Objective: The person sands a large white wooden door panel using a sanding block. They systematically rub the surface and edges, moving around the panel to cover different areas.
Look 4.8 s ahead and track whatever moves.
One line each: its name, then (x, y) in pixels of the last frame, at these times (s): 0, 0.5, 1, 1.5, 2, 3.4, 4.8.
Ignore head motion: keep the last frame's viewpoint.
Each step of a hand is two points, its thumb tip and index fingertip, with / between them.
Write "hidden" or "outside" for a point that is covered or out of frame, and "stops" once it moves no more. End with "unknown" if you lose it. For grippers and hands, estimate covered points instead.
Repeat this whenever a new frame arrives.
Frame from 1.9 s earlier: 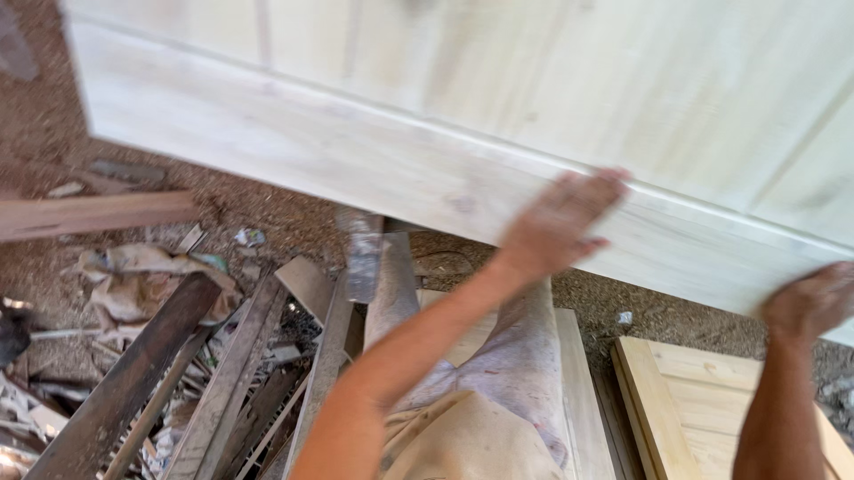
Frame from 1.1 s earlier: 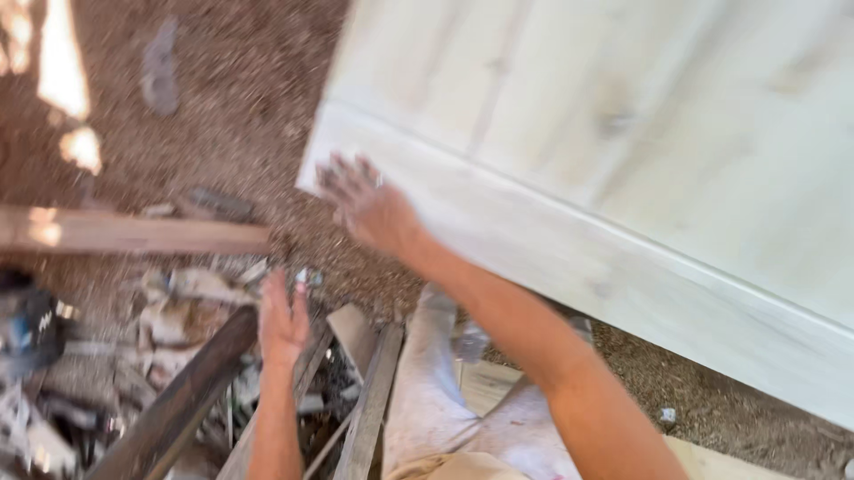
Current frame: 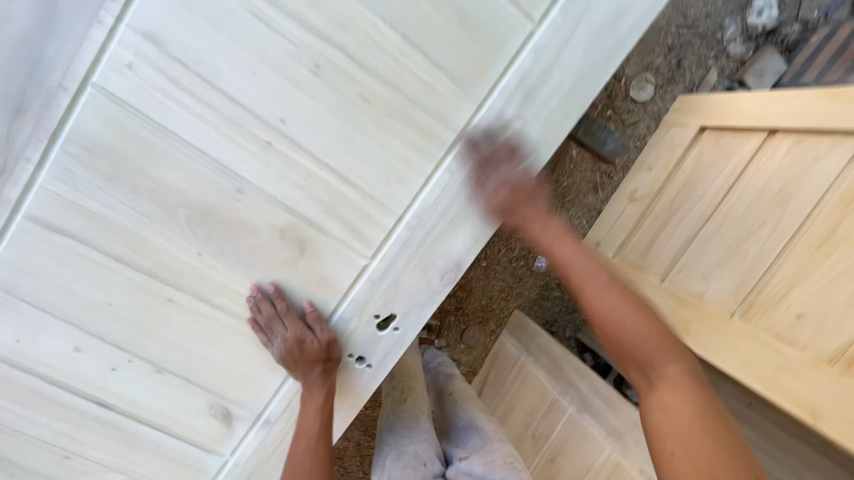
left hand: (308, 299)/(271, 278) (454, 192)/(429, 153) outside outside outside outside outside
right hand: (479, 170)/(475, 133) (531, 107)/(528, 60) outside outside outside outside outside

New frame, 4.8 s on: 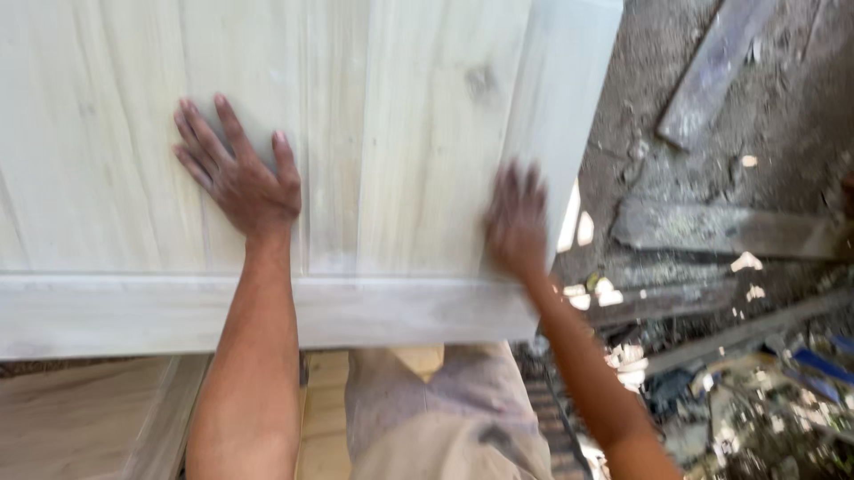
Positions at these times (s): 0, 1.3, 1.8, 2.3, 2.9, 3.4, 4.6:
left hand: (284, 134)/(221, 94) (287, 142)/(226, 104) (292, 148)/(231, 111) (279, 144)/(215, 107) (276, 144)/(212, 106) (275, 143)/(217, 101) (267, 143)/(230, 104)
right hand: (493, 206)/(510, 169) (461, 153)/(474, 106) outside (455, 89)/(458, 42) (432, 210)/(423, 177) (372, 293)/(358, 256) unknown

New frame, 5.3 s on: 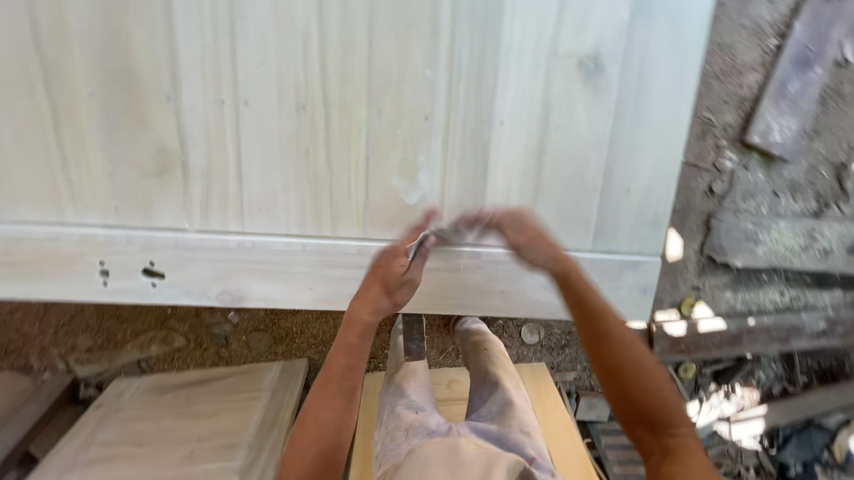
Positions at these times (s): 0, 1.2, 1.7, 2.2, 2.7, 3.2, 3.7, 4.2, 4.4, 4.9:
small folded piece of sandpaper: (450, 236) hidden (444, 194) (424, 209) (405, 222) (388, 234) outside (380, 48) (375, 83) (363, 171)
left hand: (429, 245)/(443, 220) (471, 210)/(481, 180) (466, 181)/(463, 137) (414, 17)/(400, 30) (437, 93)/(447, 59) (410, 266)/(417, 235) outside (388, 41)/outside outside (410, 31)/outside
right hand: (489, 203)/(470, 204) (565, 93)/(587, 57) (564, 76)/(584, 39) (553, 105)/(570, 72) (558, 98)/(580, 62) (560, 75)/(587, 38) (493, 122)/(532, 93) (494, 121)/(531, 91) (489, 127)/(524, 97) (489, 128)/(526, 104)

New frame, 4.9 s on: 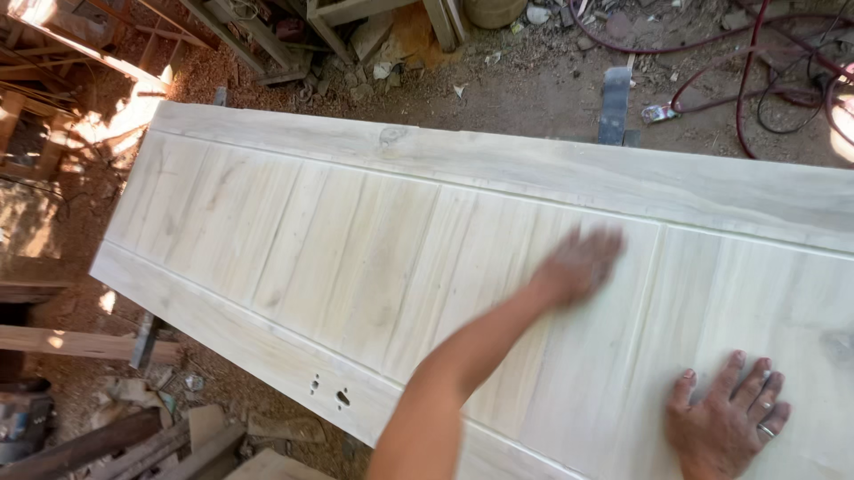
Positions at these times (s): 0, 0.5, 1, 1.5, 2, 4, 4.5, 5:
small folded piece of sandpaper: (535, 374) (501, 457) (559, 247) (502, 323) (542, 317) (554, 197) (458, 427) hidden
left hand: (609, 269)/(622, 236) outside/(526, 453) (570, 237)/(546, 205) (531, 343)/(487, 306) (543, 329)/(543, 294) (545, 227)/(559, 207) (475, 443)/(490, 418) unknown
right hand: (685, 373)/(738, 363) (693, 381)/(746, 370) (685, 370)/(736, 351) (690, 375)/(744, 356) (689, 382)/(742, 361) (637, 407)/(684, 390) (624, 390)/(679, 384) (592, 357)/(644, 350)

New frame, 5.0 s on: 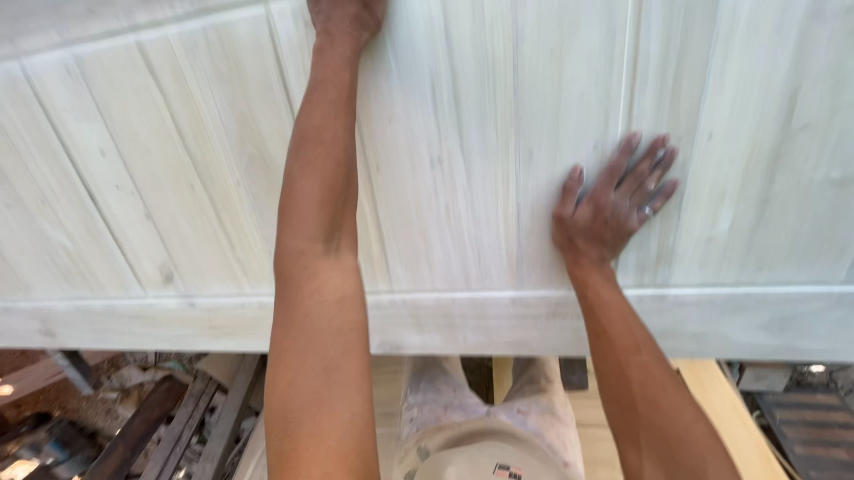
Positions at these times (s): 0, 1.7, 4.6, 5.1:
right hand: (580, 173)/(643, 138) (503, 178)/(547, 142) (366, 182)/(400, 145) (362, 179)/(395, 142)

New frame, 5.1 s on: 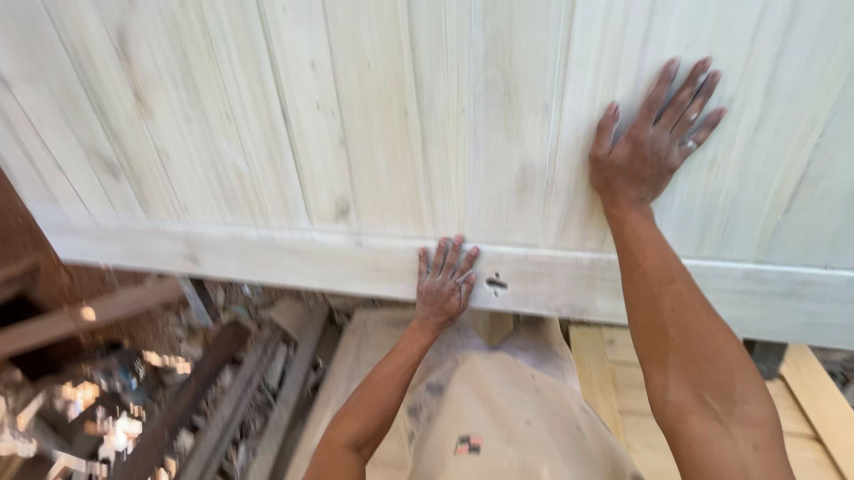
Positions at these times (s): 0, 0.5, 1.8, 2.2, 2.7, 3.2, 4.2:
right hand: (614, 122)/(676, 77) (607, 126)/(663, 83) (507, 132)/(558, 95) (503, 131)/(555, 95) (510, 115)/(563, 79) (436, 143)/(472, 106) (438, 139)/(473, 100)

